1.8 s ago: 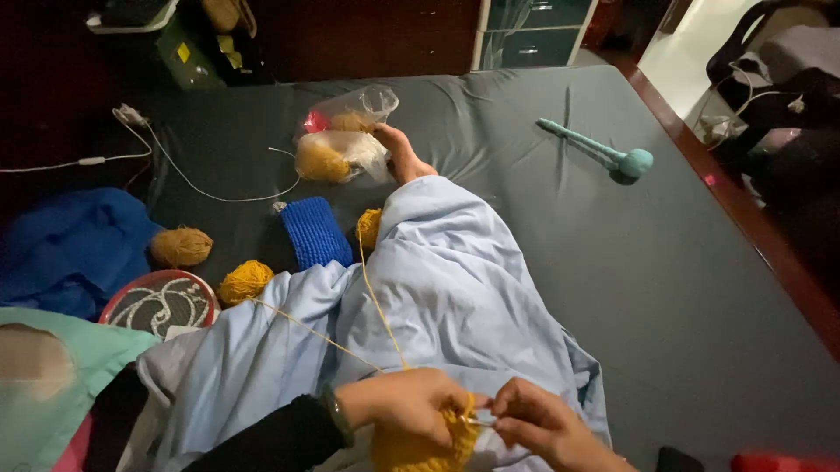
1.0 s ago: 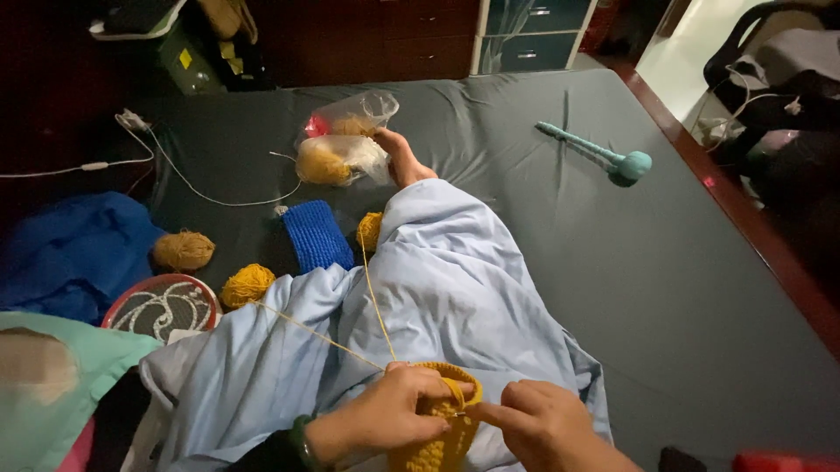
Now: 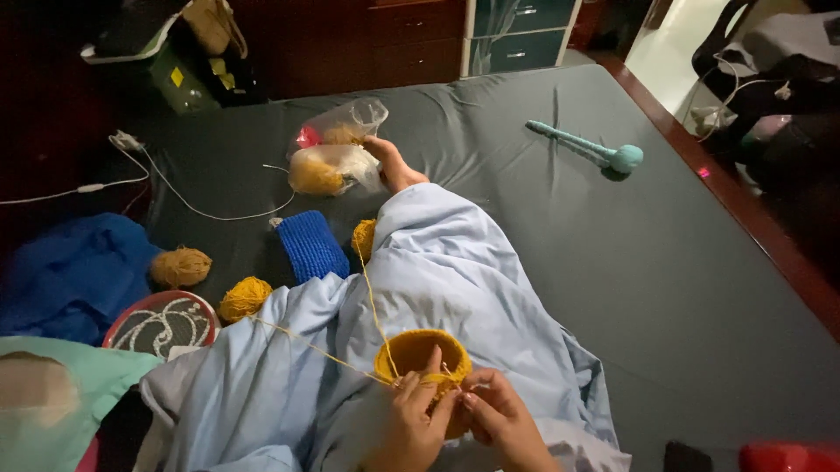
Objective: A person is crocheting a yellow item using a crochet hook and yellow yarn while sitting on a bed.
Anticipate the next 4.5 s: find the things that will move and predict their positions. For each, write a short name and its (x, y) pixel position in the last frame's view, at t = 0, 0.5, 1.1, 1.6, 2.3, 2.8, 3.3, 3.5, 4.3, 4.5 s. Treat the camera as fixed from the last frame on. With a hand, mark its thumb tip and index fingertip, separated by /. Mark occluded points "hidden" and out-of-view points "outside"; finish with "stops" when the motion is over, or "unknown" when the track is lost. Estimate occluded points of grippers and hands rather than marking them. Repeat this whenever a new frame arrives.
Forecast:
yellow crocheted pouch: (424, 367) (426, 382) (433, 411) (435, 406) (432, 405) (430, 437) (392, 447) (400, 447) (414, 449) (417, 449)
pink-handled crochet hook: (454, 380) (454, 384) (452, 398) (467, 413) (464, 396) (468, 399) (455, 415) (465, 420) (453, 414) (451, 413)
left hand: (456, 391)/(438, 352) (454, 402)/(437, 355) (444, 418)/(424, 409) (435, 421)/(442, 412) (467, 417)/(441, 352) (432, 424)/(412, 402) (410, 442)/(429, 421) (423, 446)/(437, 425) (451, 448)/(457, 437) (438, 428)/(446, 425)
right hand: (466, 395)/(466, 387) (467, 405)/(460, 383) (471, 419)/(459, 392) (492, 423)/(473, 410) (475, 412)/(471, 399) (492, 404)/(482, 396) (475, 417)/(467, 414) (494, 426)/(474, 416) (479, 431)/(461, 415) (484, 428)/(461, 414)

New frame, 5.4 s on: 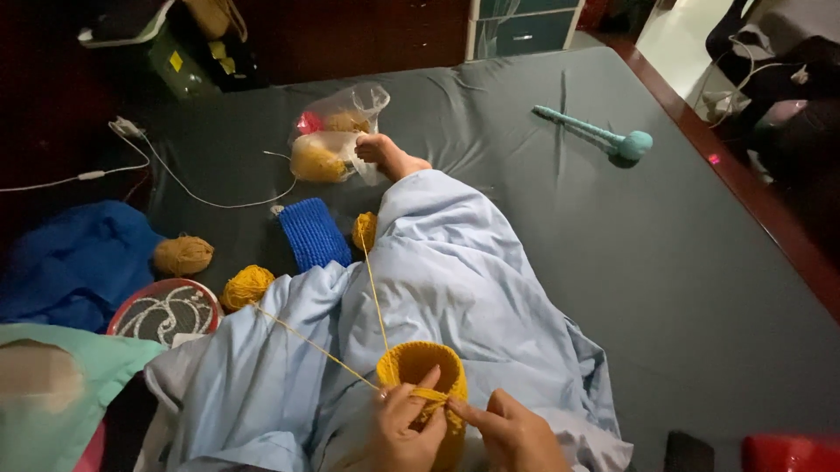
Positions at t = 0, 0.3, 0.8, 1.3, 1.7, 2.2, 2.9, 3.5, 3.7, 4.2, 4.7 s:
yellow crocheted pouch: (425, 391) (421, 385) (424, 389) (433, 405) (435, 409) (435, 408) (445, 415) (437, 433) (433, 434) (438, 433) (450, 424)
pink-handled crochet hook: (445, 405) (445, 402) (447, 399) (452, 402) (463, 405) (467, 406) (463, 403) (473, 414) (475, 420) (480, 424) (470, 395)
left hand: (437, 402)/(436, 370) (433, 397)/(437, 376) (435, 399)/(429, 373) (454, 416)/(425, 363) (453, 413)/(425, 360) (437, 415)/(427, 419) (455, 418)/(457, 345) (450, 435)/(473, 422) (443, 435)/(497, 402) (453, 440)/(478, 431) (471, 424)/(457, 426)
right hand: (487, 435)/(448, 404) (480, 430)/(449, 399) (477, 431)/(451, 397) (467, 419)/(460, 398) (479, 423)/(473, 404) (501, 406)/(482, 402) (491, 408)/(483, 403) (504, 418)/(488, 410) (510, 420)/(490, 414) (497, 423)/(498, 430) (477, 402)/(483, 405)

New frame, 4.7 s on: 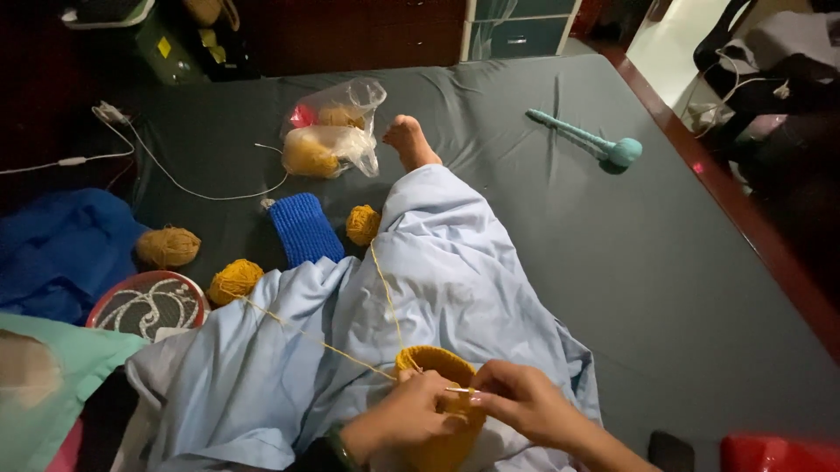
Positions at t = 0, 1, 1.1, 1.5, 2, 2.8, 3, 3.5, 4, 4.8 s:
yellow crocheted pouch: (442, 420) (436, 410) (436, 411) (430, 408) (423, 410) (420, 417) (421, 413) (423, 415) (422, 410) (434, 407)
pink-handled crochet hook: (463, 391) (451, 404) (449, 405) (442, 413) (435, 404) (428, 405) (433, 395) (446, 392) (447, 387) (456, 365)
left hand: (463, 420)/(449, 421) (426, 397)/(441, 377) (425, 388)/(437, 374) (362, 362)/(375, 362) (171, 378)/(178, 404) (432, 412)/(419, 415) (425, 408)/(410, 418) (422, 394)/(421, 403) (371, 416)/(392, 407) (456, 415)/(448, 391)
right hand: (471, 398)/(475, 401) (447, 433)/(446, 407) (457, 419)/(455, 421) (448, 434)/(445, 434) (445, 426)/(453, 418) (441, 422)/(434, 405) (444, 408)/(437, 406) (448, 416)/(436, 401) (445, 411)/(438, 397) (461, 379)/(459, 380)

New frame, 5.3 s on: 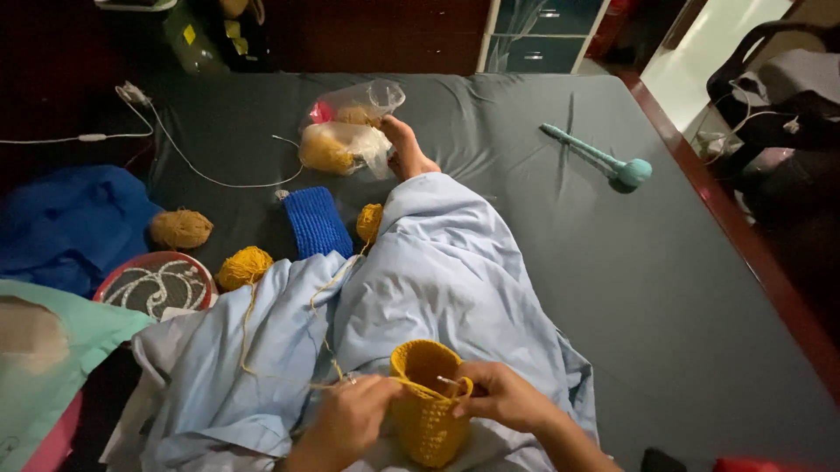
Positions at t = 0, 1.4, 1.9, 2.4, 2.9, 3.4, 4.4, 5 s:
yellow crocheted pouch: (429, 404) (433, 416) (424, 407) (426, 407) (429, 391) (443, 407) (447, 409) (447, 397)
pink-handled crochet hook: (450, 382) (445, 400) (433, 399) (439, 397) (446, 379) (463, 391) (482, 393) (485, 346)
left hand: (379, 399)/(398, 394) (438, 425)/(447, 398) (403, 410)/(409, 413) (412, 399)/(429, 375) (448, 396)/(445, 391) (449, 407)/(428, 399) (465, 413)/(448, 414) (447, 431)/(467, 419)
right hand: (450, 413)/(456, 403) (457, 419)/(459, 415) (456, 401)/(445, 395) (460, 404)/(457, 400) (457, 398)/(462, 396) (485, 394)/(480, 392) (488, 399)/(491, 399) (473, 359)/(507, 373)

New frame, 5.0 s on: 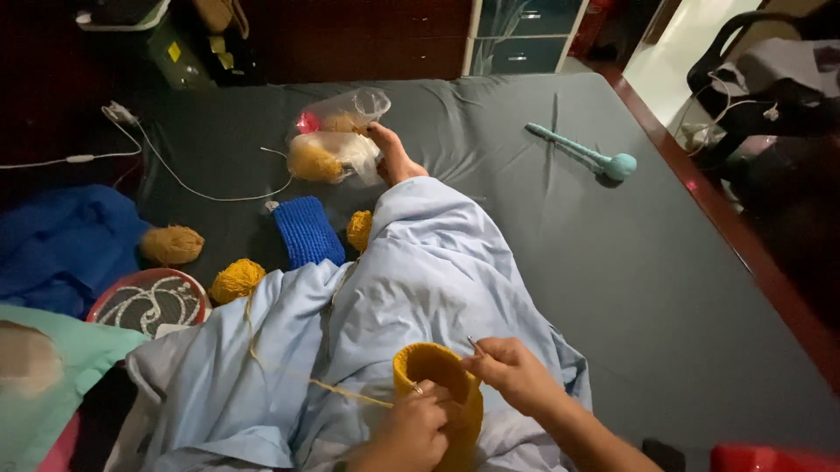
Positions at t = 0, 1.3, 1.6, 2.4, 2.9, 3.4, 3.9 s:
yellow crocheted pouch: (441, 400) (427, 405) (431, 402) (433, 410) (434, 416) (426, 409) (427, 405)
pink-handled crochet hook: (475, 347) (436, 397) (434, 392) (445, 388) (447, 392) (446, 384) (451, 386)
left hand: (441, 434)/(461, 421) (297, 411)/(291, 410) (450, 422)/(448, 387) (448, 409)/(448, 406) (430, 395)/(431, 394) (398, 397)/(418, 397) (453, 402)/(449, 380)
right hand: (464, 360)/(497, 373) (451, 414)/(452, 400) (451, 398)/(456, 392) (457, 397)/(452, 394) (465, 398)/(450, 375) (459, 395)/(439, 384) (462, 395)/(441, 381)

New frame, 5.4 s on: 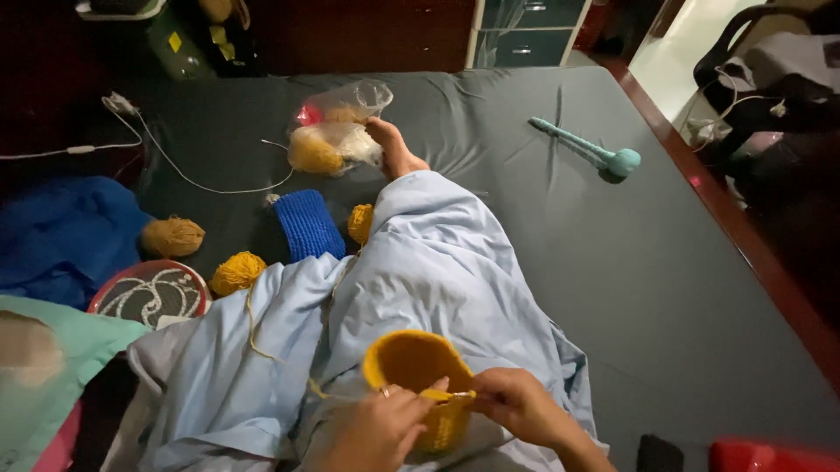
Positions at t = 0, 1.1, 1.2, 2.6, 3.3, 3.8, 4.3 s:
yellow crocheted pouch: (421, 387) (427, 350) (423, 341) (445, 343) (444, 381) (432, 376) (433, 384)
pink-handled crochet hook: (461, 395) (468, 353) (460, 349) (474, 313) (428, 339) (416, 335) (442, 393)
left hand: (424, 430)/(446, 381) (380, 335)/(378, 339) (367, 324)/(386, 317) (407, 357)/(418, 333) (412, 319)/(430, 349) (403, 332)/(421, 333) (406, 388)/(407, 397)
right hand: (470, 403)/(492, 407) (479, 362)/(475, 357) (468, 363)/(467, 350) (477, 347)/(486, 343) (440, 360)/(450, 352) (421, 343)/(416, 329) (504, 321)/(464, 320)

